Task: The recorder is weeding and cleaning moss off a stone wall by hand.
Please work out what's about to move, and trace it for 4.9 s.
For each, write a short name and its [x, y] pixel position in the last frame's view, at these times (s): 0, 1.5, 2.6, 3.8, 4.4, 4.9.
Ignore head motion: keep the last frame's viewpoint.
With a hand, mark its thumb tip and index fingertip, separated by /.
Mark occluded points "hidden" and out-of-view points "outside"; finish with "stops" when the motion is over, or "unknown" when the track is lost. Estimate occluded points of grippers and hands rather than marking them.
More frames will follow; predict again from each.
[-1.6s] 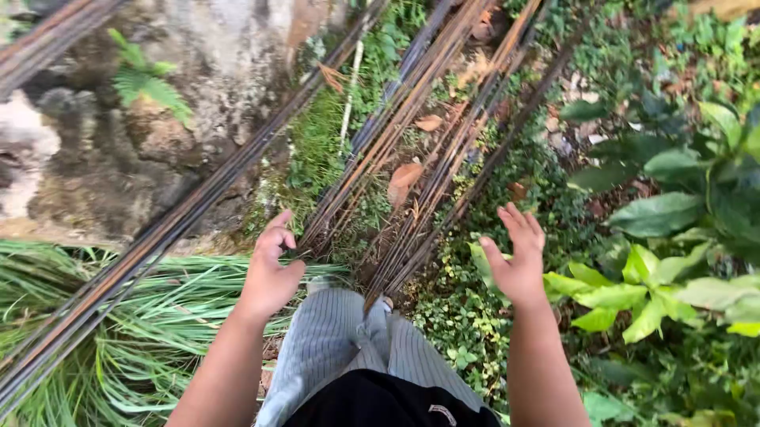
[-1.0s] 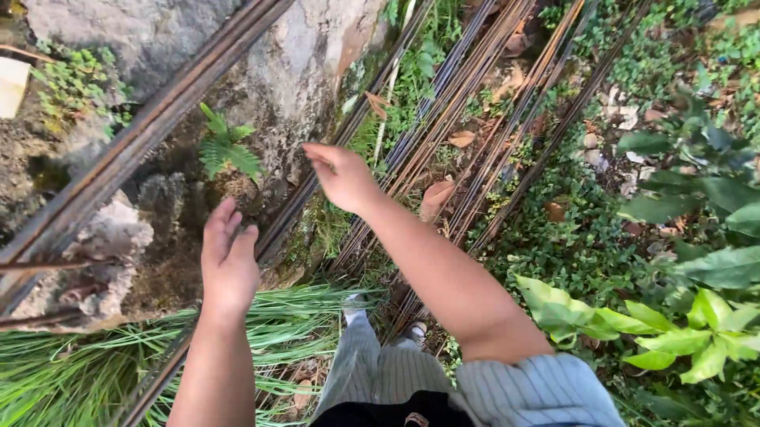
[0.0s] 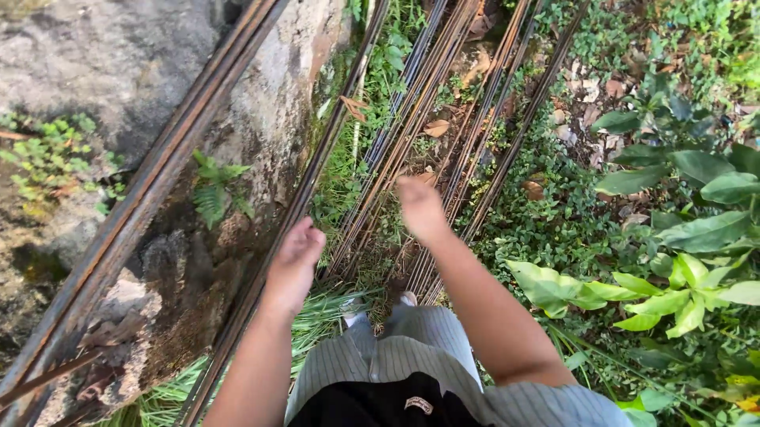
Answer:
curled dry brown leaf: [353, 108] [353, 108] [353, 108] [368, 184] hidden hidden
left hand: [314, 230]/[307, 218] [338, 174]/[335, 182] [321, 165]/[323, 163] [347, 211]/[341, 212] [322, 222]/[324, 225] [317, 226]/[322, 228]
right hand: [397, 185]/[398, 200] [384, 127]/[383, 119] [363, 149]/[360, 146] [327, 183]/[328, 186] [372, 165]/[374, 175] [352, 197]/[351, 198]

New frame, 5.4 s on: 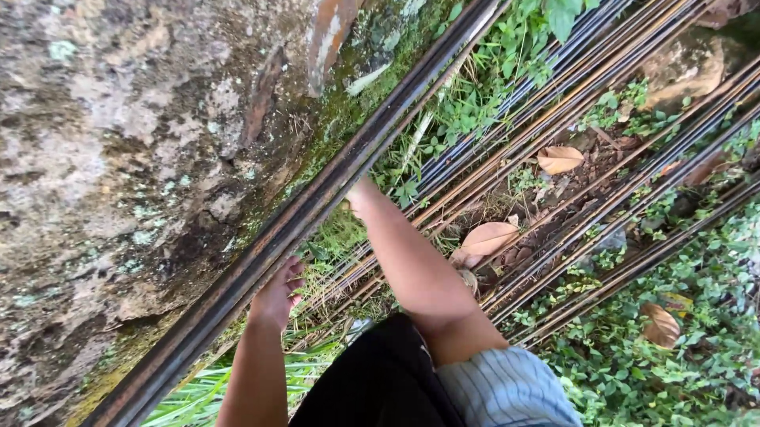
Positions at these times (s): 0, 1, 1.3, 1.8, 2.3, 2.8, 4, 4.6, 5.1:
clump of thin green grass: hidden [376, 194] [342, 225] [324, 257] [344, 237] [391, 174] [498, 171] stops
left hand: [288, 264]/[297, 264] [282, 272]/[291, 269] [281, 269]/[289, 265] [272, 282]/[274, 278] [274, 282]/[277, 279] [280, 273]/[284, 270] [297, 242]/[305, 240] [302, 229]/[314, 231] [303, 233]/[311, 229]
right hand: [329, 180]/[327, 180] [375, 168]/[373, 176] [319, 189]/[320, 207] [325, 220]/[317, 225] [335, 241]/[334, 238] [365, 164]/[361, 160] [399, 88]/[408, 73] [424, 140]/[424, 130] [390, 161]/[395, 137]

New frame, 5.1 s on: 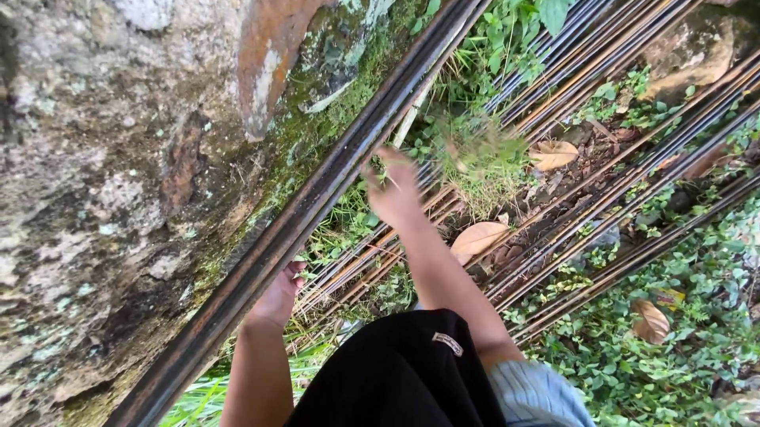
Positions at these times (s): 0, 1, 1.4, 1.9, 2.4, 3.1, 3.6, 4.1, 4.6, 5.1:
clump of thin green grass: [489, 180] [489, 180] [489, 180] [489, 183] outside hidden hidden hidden hidden hidden
left hand: [282, 249]/[291, 243] [274, 259]/[284, 254] [280, 263]/[285, 256] [330, 270]/[348, 262] [675, 392]/[646, 317] unknown
right hand: [371, 170]/[377, 143] [357, 133]/[356, 143] [376, 124]/[380, 115] [501, 189]/[494, 188] outside unknown

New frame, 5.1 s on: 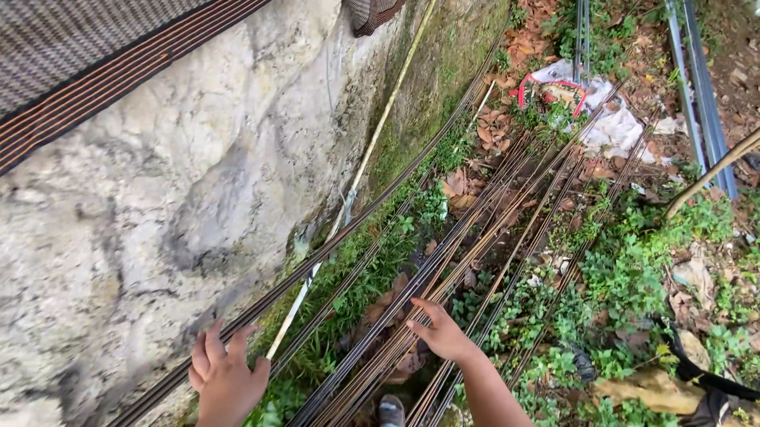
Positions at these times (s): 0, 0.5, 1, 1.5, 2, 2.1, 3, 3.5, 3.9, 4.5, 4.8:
left hand: [260, 359]/[251, 325] [340, 293]/[322, 268] [332, 334]/[311, 311] [253, 385]/[242, 356] [250, 377]/[249, 353] [250, 377]/[252, 352] [260, 364]/[262, 336] [305, 321]/[308, 304] [308, 324]/[308, 312] [300, 328]/[298, 321] [305, 334]/[303, 330]
right hand: [408, 323]/[413, 299] [460, 272]/[458, 256] [441, 259]/[437, 247] [413, 273]/[410, 261] [411, 283]/[412, 271] [420, 279]/[421, 267] [405, 275]/[406, 262] [375, 279]/[374, 275] [356, 252]/[361, 256] [341, 260]/[338, 263] [358, 279]/[358, 280]

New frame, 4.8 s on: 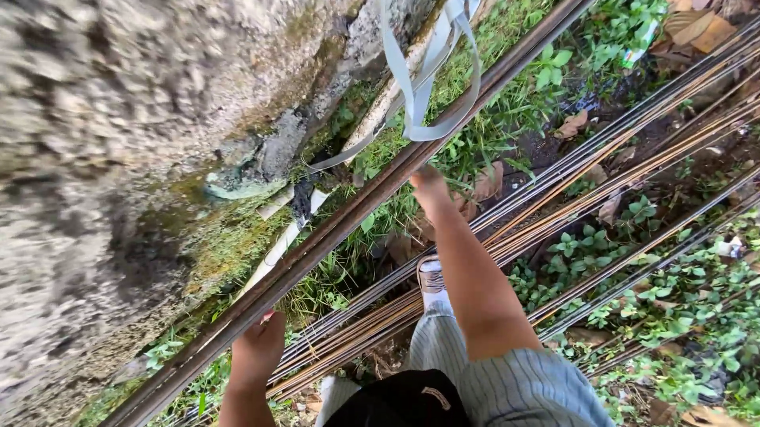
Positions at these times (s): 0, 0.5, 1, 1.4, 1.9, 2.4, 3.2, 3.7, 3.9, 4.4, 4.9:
small tuft of leafy weeds: hidden hidden [363, 165] [438, 182] hidden hidden hidden hidden hidden hidden hidden
left hand: [279, 317]/[277, 305] [276, 315]/[273, 303] [276, 312]/[276, 306] [275, 313]/[274, 312] [270, 311]/[269, 300] [277, 304]/[279, 303] [283, 292]/[281, 282] [263, 315]/[262, 300] [265, 332]/[264, 308] outside unknown
right hand: [413, 180]/[414, 179] [403, 167]/[399, 169] [367, 151]/[360, 154] [420, 180]/[416, 185] [387, 165]/[378, 166] [404, 151]/[387, 144] [385, 98]/[363, 93] [446, 118]/[431, 123] [556, 144]/[545, 163] outside unknown

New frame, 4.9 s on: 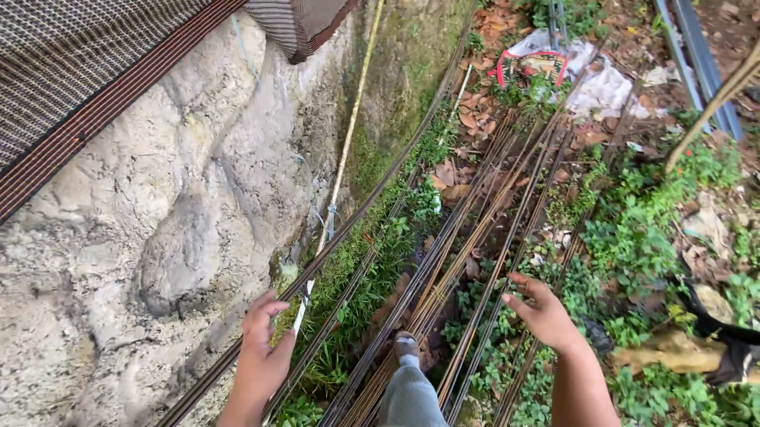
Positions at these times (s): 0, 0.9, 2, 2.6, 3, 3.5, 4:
left hand: [291, 333]/[284, 305] [323, 326]/[326, 302] [621, 251]/[624, 237] [696, 206]/[700, 193] [667, 170]/[667, 159] [660, 110]/[657, 100] [617, 101]/[613, 89]
right hand: [507, 299]/[512, 277] [631, 337]/[644, 315] outside outside outside [740, 129]/[743, 102] [681, 92]/[676, 71]

